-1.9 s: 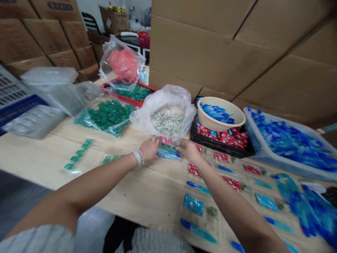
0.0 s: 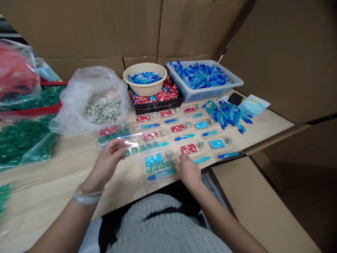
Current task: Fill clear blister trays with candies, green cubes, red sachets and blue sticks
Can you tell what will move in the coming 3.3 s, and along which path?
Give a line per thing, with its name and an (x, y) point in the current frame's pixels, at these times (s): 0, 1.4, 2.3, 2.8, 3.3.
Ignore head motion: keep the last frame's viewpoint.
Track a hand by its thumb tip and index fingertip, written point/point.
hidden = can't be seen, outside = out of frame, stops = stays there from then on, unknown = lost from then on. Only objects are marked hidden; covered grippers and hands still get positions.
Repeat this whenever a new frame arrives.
clear tray of green cubes: hidden (41, 195) (149, 119) (148, 126) (151, 116)
clear tray of green cubes: (142, 148) (154, 143) stops
blister pack with red sachet and blue stick: (146, 122) (146, 122) (146, 122) (149, 124) (150, 114)
left hand: (126, 148)/(123, 142) (55, 219)/(24, 207) unknown
right hand: (175, 162)/(179, 160) (54, 191)/(62, 179) (156, 119)/(160, 120) (152, 120)/(158, 121) (162, 111)/(164, 117)

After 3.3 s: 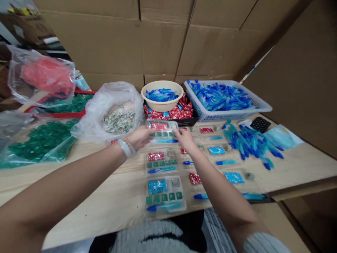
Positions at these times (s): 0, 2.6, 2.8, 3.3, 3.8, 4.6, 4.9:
left hand: (158, 131)/(160, 132) (120, 143)/(120, 137) (18, 171)/(24, 165) outside outside outside outside
right hand: (174, 131)/(175, 136) (169, 126)/(171, 126) (116, 137)/(118, 140) outside outside outside outside

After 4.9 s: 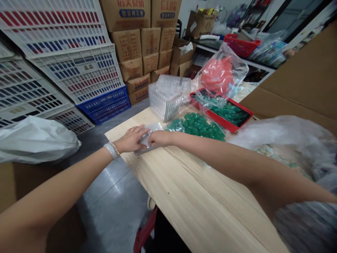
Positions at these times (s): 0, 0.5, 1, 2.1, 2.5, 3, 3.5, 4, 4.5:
empty clear blister tray: hidden (151, 135) (212, 200) (298, 240) stops
empty clear blister tray: hidden hidden hidden (170, 190) (198, 191) (198, 191) (198, 191) (184, 172) (236, 203)
clear blister tray: hidden hidden hidden hidden hidden (153, 134) (168, 194) (170, 201) (183, 202)
left hand: (147, 148)/(150, 130) (145, 146)/(144, 124) (151, 150)/(157, 130) (153, 150)/(159, 131) (151, 145)/(157, 131) (151, 146)/(155, 126) (153, 150)/(158, 131) (153, 143)/(157, 131) (182, 226)/(178, 216)
right hand: (153, 145)/(154, 148) (153, 145)/(152, 147) (198, 206)/(198, 198) (190, 223)/(186, 224) (157, 148)/(157, 146) (156, 143)/(155, 145) (184, 201)/(180, 202) (189, 190)/(184, 182) (192, 232)/(189, 223)

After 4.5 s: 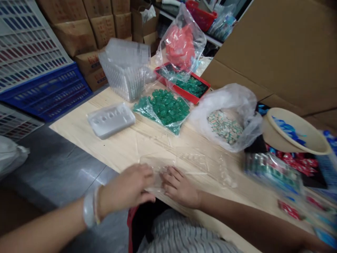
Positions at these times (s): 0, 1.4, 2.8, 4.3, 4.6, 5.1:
clear blister tray: (156, 172) (151, 139) stops
empty clear blister tray: hidden (171, 182) (197, 200) stops
left hand: (152, 191)/(150, 184) (183, 183)/(178, 182) (159, 136)/(154, 132) (110, 129)/(109, 112) (111, 125)/(104, 105) (108, 121)/(103, 105)
right hand: (166, 192)/(163, 186) (183, 199)/(173, 183) (217, 167)/(212, 162) (123, 123)/(120, 122) (121, 118)/(119, 117) (117, 116)/(117, 118)

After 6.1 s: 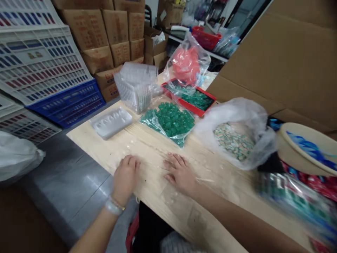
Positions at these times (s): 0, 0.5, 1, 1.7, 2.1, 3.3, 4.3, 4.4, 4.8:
empty clear blister tray: (198, 169) (206, 172) (215, 168) (214, 157) (214, 157) hidden hidden hidden hidden
green cube: hidden hidden hidden hidden (185, 116) (208, 142) (185, 155) stops
handful of green cubes: hidden hidden hidden hidden (181, 115) hidden (175, 159) stops
left hand: (140, 164)/(138, 161) (175, 190)/(172, 169) (183, 214)/(194, 194) (179, 119)/(178, 117) (181, 114)/(182, 111) (202, 104)/(205, 102) (173, 156)/(172, 152) stops
right hand: (165, 175)/(163, 163) (206, 174)/(206, 163) (208, 173)/(207, 161) (185, 117)/(182, 114) (184, 117)/(183, 116) (210, 143)/(209, 142) (186, 156)/(181, 156) stops

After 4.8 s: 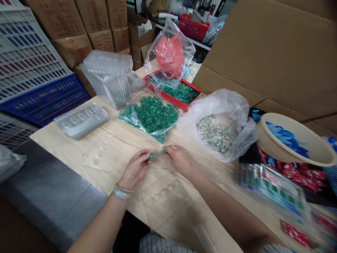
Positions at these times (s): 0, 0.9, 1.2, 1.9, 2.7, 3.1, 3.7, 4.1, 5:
handful of green cubes: (152, 155) (157, 158) (159, 164) (151, 156) (152, 158) (157, 159) (152, 155) (158, 155) (158, 155)
left hand: (150, 155)/(148, 151) (161, 160)/(162, 156) (163, 162)/(163, 164) (148, 161)/(152, 153) (148, 163)/(152, 157) (153, 162)/(155, 158) (146, 161)/(148, 153) (148, 161)/(151, 151) (161, 142)/(163, 136)
right hand: (167, 154)/(163, 152) (160, 157)/(162, 159) (165, 166)/(162, 162) (158, 154)/(158, 154) (159, 158)/(159, 155) (158, 164)/(153, 159) (153, 157)/(154, 156) (158, 157)/(157, 151) (171, 144)/(168, 137)

